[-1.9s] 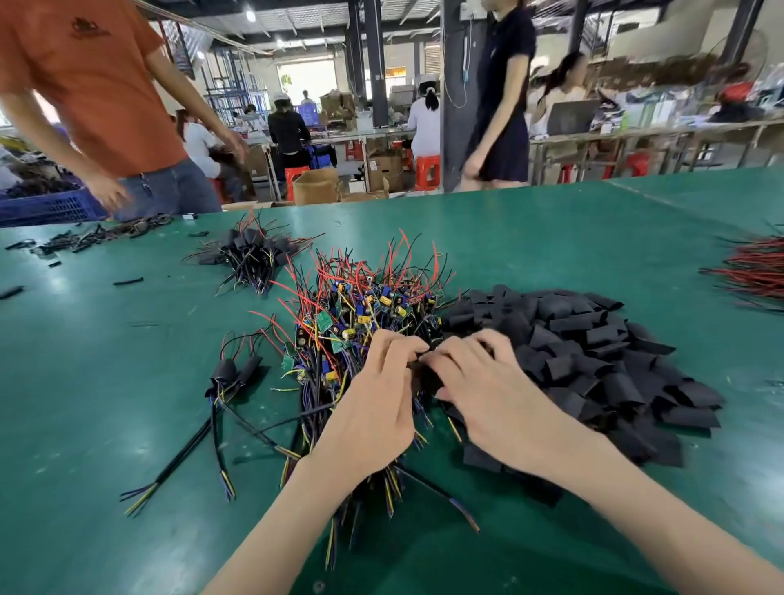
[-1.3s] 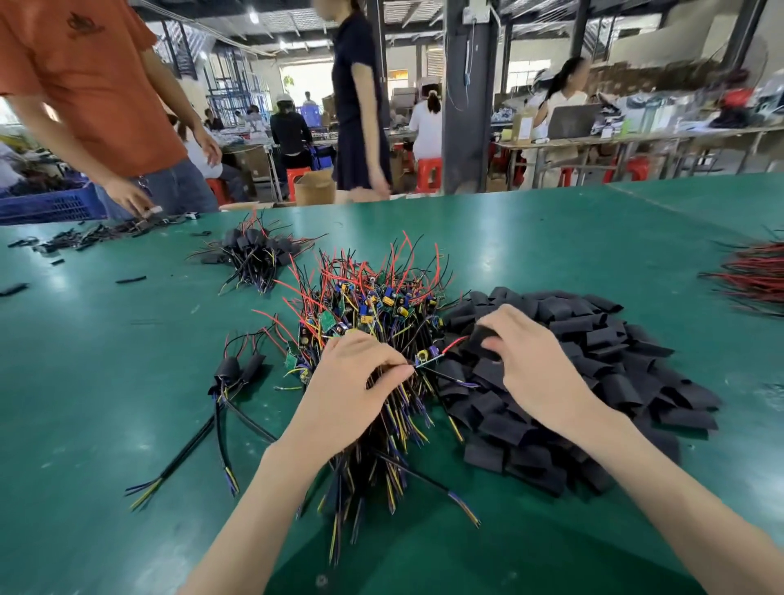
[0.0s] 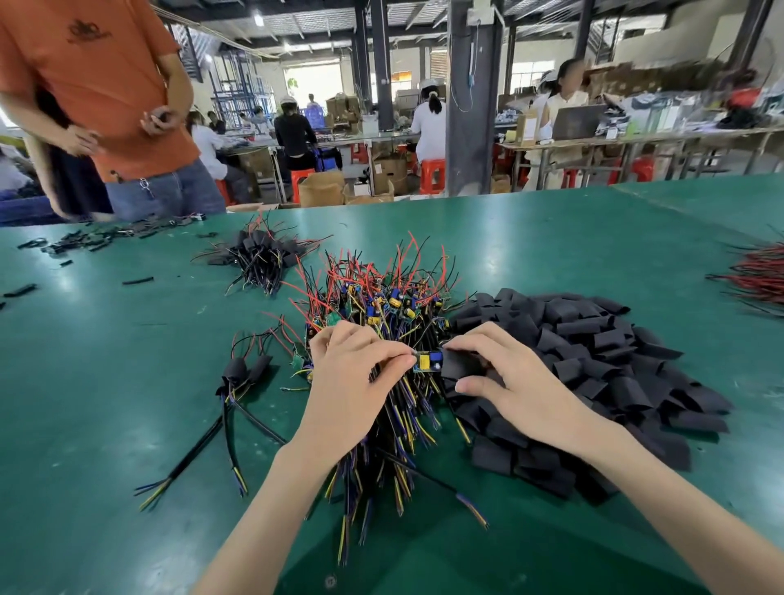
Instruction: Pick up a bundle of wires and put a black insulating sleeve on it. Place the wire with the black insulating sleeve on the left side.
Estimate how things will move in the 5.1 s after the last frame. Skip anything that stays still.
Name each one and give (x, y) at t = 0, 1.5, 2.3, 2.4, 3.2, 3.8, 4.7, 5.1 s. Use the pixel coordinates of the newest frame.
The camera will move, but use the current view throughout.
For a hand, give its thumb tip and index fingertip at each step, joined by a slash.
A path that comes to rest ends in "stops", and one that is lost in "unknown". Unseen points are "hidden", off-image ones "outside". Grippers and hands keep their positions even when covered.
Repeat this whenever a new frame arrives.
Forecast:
wire bundle with small circuit board: (423, 362) (268, 309) (250, 386) stops
black insulating sleeve: (461, 364) (274, 292) (255, 366) stops
wire bundle with small circuit board: hidden (361, 336) (361, 335) (361, 333) (329, 269) (360, 367) (355, 350) (368, 363)
black insulating sleeve: hidden hidden hidden hidden (501, 361) (500, 351) (481, 351) (473, 361)
left hand: (414, 355)/(413, 352) (249, 312)/(256, 323) (367, 330)/(353, 346) (362, 330)/(358, 339) (354, 260)/(352, 253) (386, 363)/(357, 362) (369, 344)/(367, 351) (390, 352)/(380, 361)
right hand: (454, 378)/(442, 342) (480, 354)/(482, 321) (481, 393)/(482, 368) (481, 393)/(482, 368) (499, 380)/(493, 335) (492, 364)/(487, 328) (476, 367)/(466, 331) (475, 375)/(454, 341)

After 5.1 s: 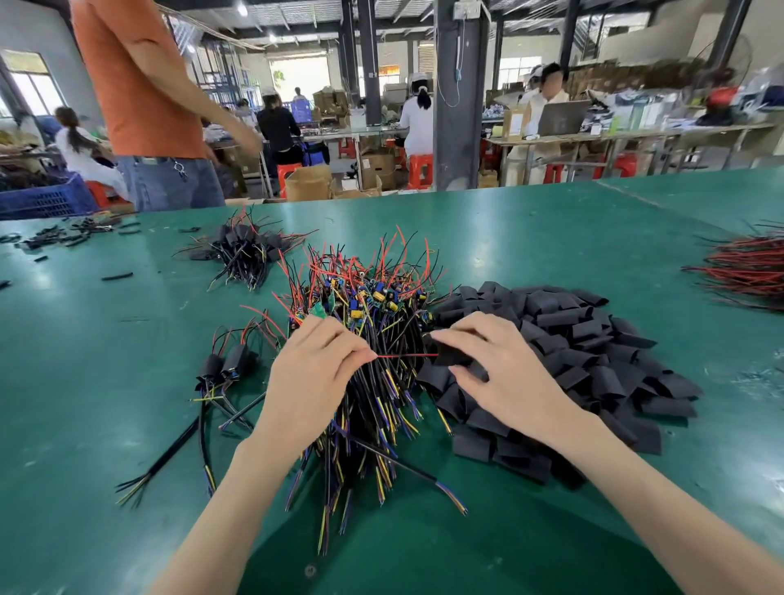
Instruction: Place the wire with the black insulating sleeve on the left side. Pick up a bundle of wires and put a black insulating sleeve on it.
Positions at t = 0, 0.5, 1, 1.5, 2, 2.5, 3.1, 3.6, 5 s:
wire bundle with small circuit board: (349, 356) (388, 366) (399, 370) (401, 367) (394, 374) (391, 373) (231, 307) (227, 372) hidden
black insulating sleeve: (453, 352) (431, 362) (438, 359) (426, 365) (420, 373) (418, 373) (241, 282) (238, 346) hidden
left hand: (370, 344)/(362, 354) (402, 372)/(399, 352) (397, 380)/(411, 349) (391, 369)/(401, 361) (395, 376)/(387, 357) (392, 379)/(389, 356) (229, 305)/(227, 304) (237, 348)/(244, 329) (315, 180)/(334, 167)
right hand: (456, 367)/(435, 333) (439, 378)/(418, 344) (445, 372)/(424, 338) (435, 376)/(412, 337) (428, 383)/(407, 350) (425, 388)/(404, 353) (453, 346)/(451, 306) (496, 344)/(488, 338) (485, 406)/(481, 376)

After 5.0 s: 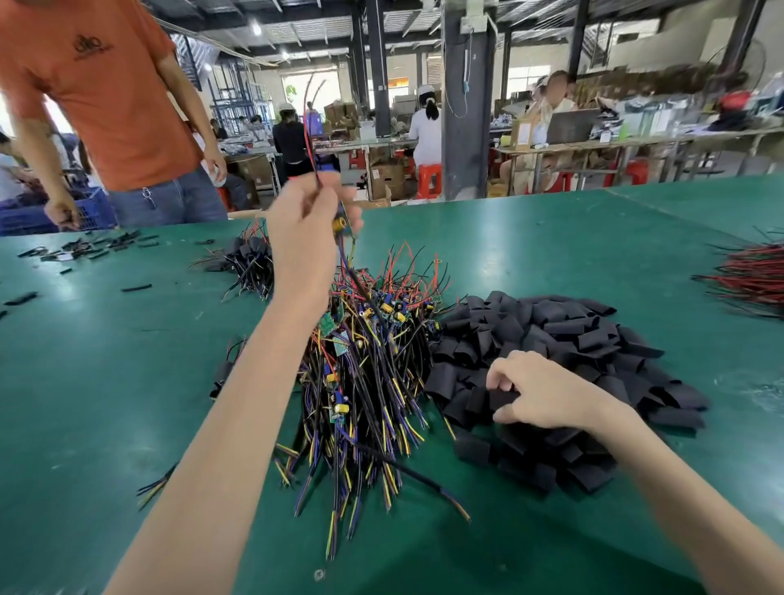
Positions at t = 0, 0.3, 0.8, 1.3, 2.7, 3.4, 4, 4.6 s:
wire bundle with small circuit board: (339, 226) (294, 199) (348, 333) (356, 348) (402, 370) (410, 374) (406, 369) (408, 376)
black insulating sleeve: (503, 395) (497, 359) (490, 340) (475, 352) (464, 369) (443, 377) stops
left hand: (323, 198)/(341, 185) (341, 166)/(355, 175) (356, 335)/(372, 335) (367, 349)/(381, 349) (403, 381)/(405, 361) (405, 378)/(410, 366) (403, 376)/(410, 365) (409, 382)/(416, 376)
right hand: (490, 416)/(486, 385) (483, 375)/(478, 342) (473, 357)/(470, 323) (459, 371)/(454, 334) (452, 372)/(448, 354) (431, 395)/(425, 358) (427, 393)/(420, 353) (426, 394)/(419, 356)

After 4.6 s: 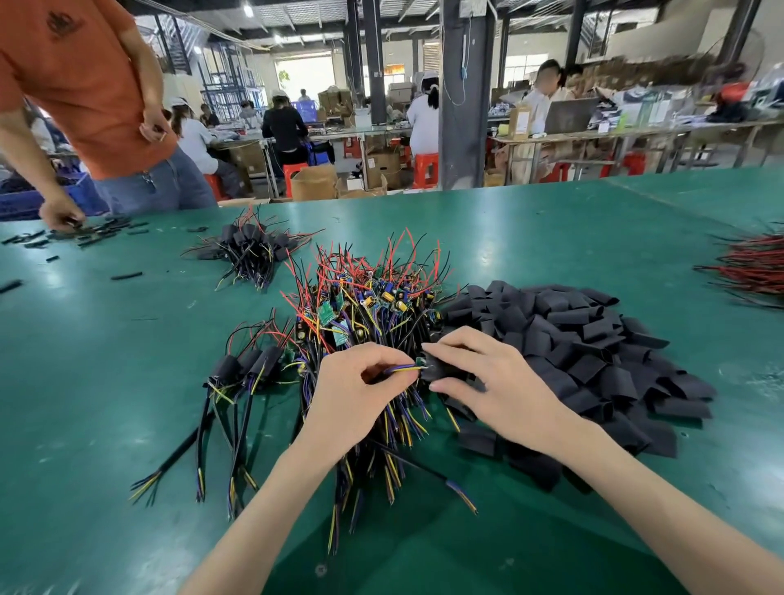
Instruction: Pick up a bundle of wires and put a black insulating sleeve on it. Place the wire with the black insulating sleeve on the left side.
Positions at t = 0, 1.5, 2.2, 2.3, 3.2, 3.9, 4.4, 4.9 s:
wire bundle with small circuit board: (413, 366) (246, 364) hidden hidden hidden hidden hidden hidden
black insulating sleeve: (442, 368) (258, 344) hidden hidden hidden hidden (251, 356) (251, 356)
wire bundle with small circuit board: (371, 443) (371, 443) (354, 431) (355, 402) (293, 366) (344, 333) (366, 346) (374, 353)
left hand: (413, 372)/(421, 366) (242, 361)/(250, 333) (310, 350)/(314, 375) (329, 342)/(324, 386) (294, 331)/(321, 321) (360, 333)/(368, 323) (376, 346)/(392, 340) (387, 355)/(401, 345)
right hand: (430, 384)/(423, 346) (472, 361)/(464, 356) (393, 453)/(410, 460) (399, 433)/(411, 446) (464, 378)/(433, 354) (445, 377)/(430, 356) (449, 366)/(441, 330) (446, 357)/(444, 323)

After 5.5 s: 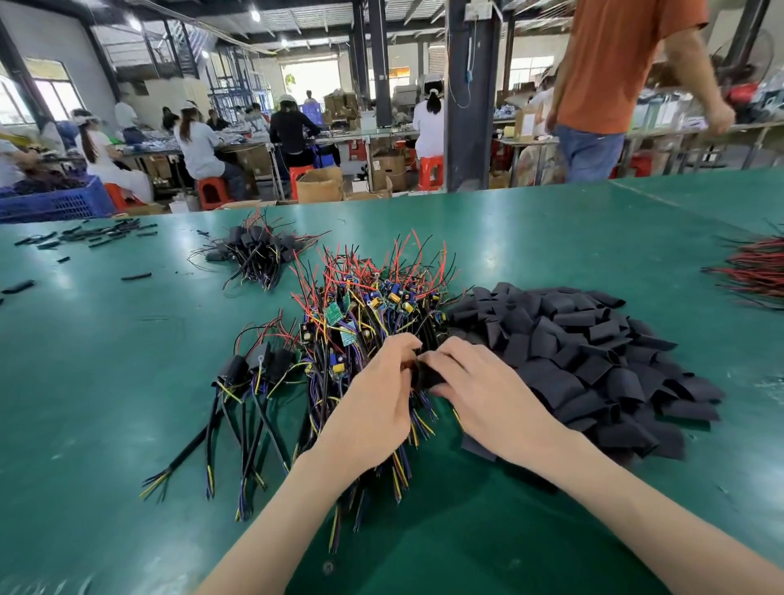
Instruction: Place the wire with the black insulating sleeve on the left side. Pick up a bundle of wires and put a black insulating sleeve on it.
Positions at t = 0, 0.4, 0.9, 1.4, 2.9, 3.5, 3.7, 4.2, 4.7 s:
wire bundle with small circuit board: (408, 364) (421, 363) (409, 341) (421, 358) (411, 364) (412, 365) (412, 367) (372, 345) (225, 379)
black insulating sleeve: (428, 373) (501, 332) (489, 334) (457, 355) (443, 371) (446, 370) (445, 369) (403, 343) (239, 355)
left hand: (408, 370)/(423, 343) (415, 382)/(402, 353) (401, 356)/(401, 341) (405, 355)/(412, 346) (416, 369)/(410, 353) (419, 373)/(411, 348) (418, 372)/(410, 347) (376, 349)/(390, 328) (232, 378)/(208, 385)
right hand: (433, 396)/(427, 366) (492, 333)/(491, 325) (491, 350)/(482, 329) (456, 373)/(446, 336) (440, 388)/(429, 353) (436, 385)/(426, 349) (437, 384)/(427, 351) (435, 372)/(431, 318) (485, 355)/(485, 341)

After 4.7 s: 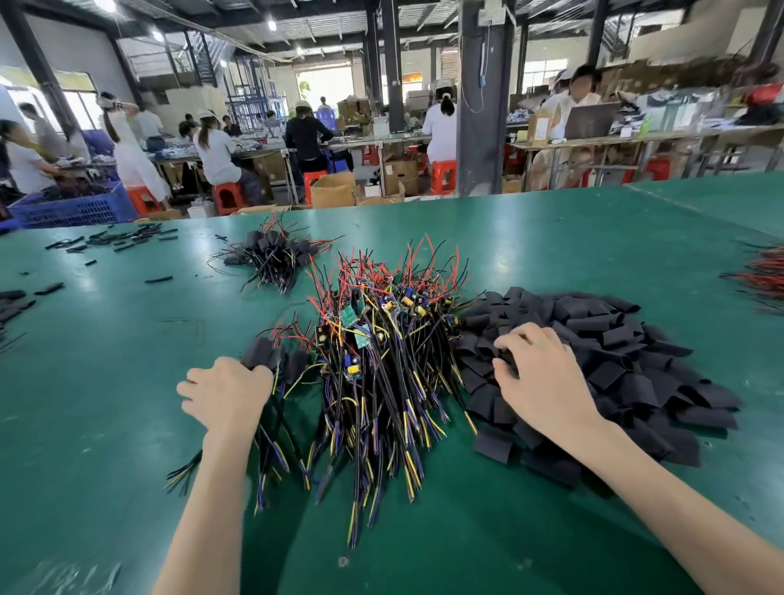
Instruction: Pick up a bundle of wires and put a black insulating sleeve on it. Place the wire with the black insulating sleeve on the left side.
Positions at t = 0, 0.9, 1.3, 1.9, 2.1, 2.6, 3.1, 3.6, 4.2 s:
wire bundle with small circuit board: hidden (364, 262) (297, 175) (372, 346) (373, 349) (373, 348) (382, 354) (382, 355) (393, 364)
black insulating sleeve: hidden hidden (536, 374) (521, 349) (506, 344) stops
left hand: (251, 377)/(228, 383) (371, 234)/(366, 229) (305, 147)/(311, 119) (394, 343)/(392, 342) (395, 348)/(393, 349) (394, 342)/(394, 344) (403, 348)/(405, 348) (404, 349)/(404, 345) (418, 365)/(418, 358)
right hand: (497, 358)/(497, 344) (522, 387)/(521, 358) (542, 389)/(517, 375) (510, 350)/(515, 343) (490, 342)/(487, 328) (482, 359)/(480, 323) (483, 350)/(485, 314) (485, 353)/(485, 320) (484, 364)/(482, 323)

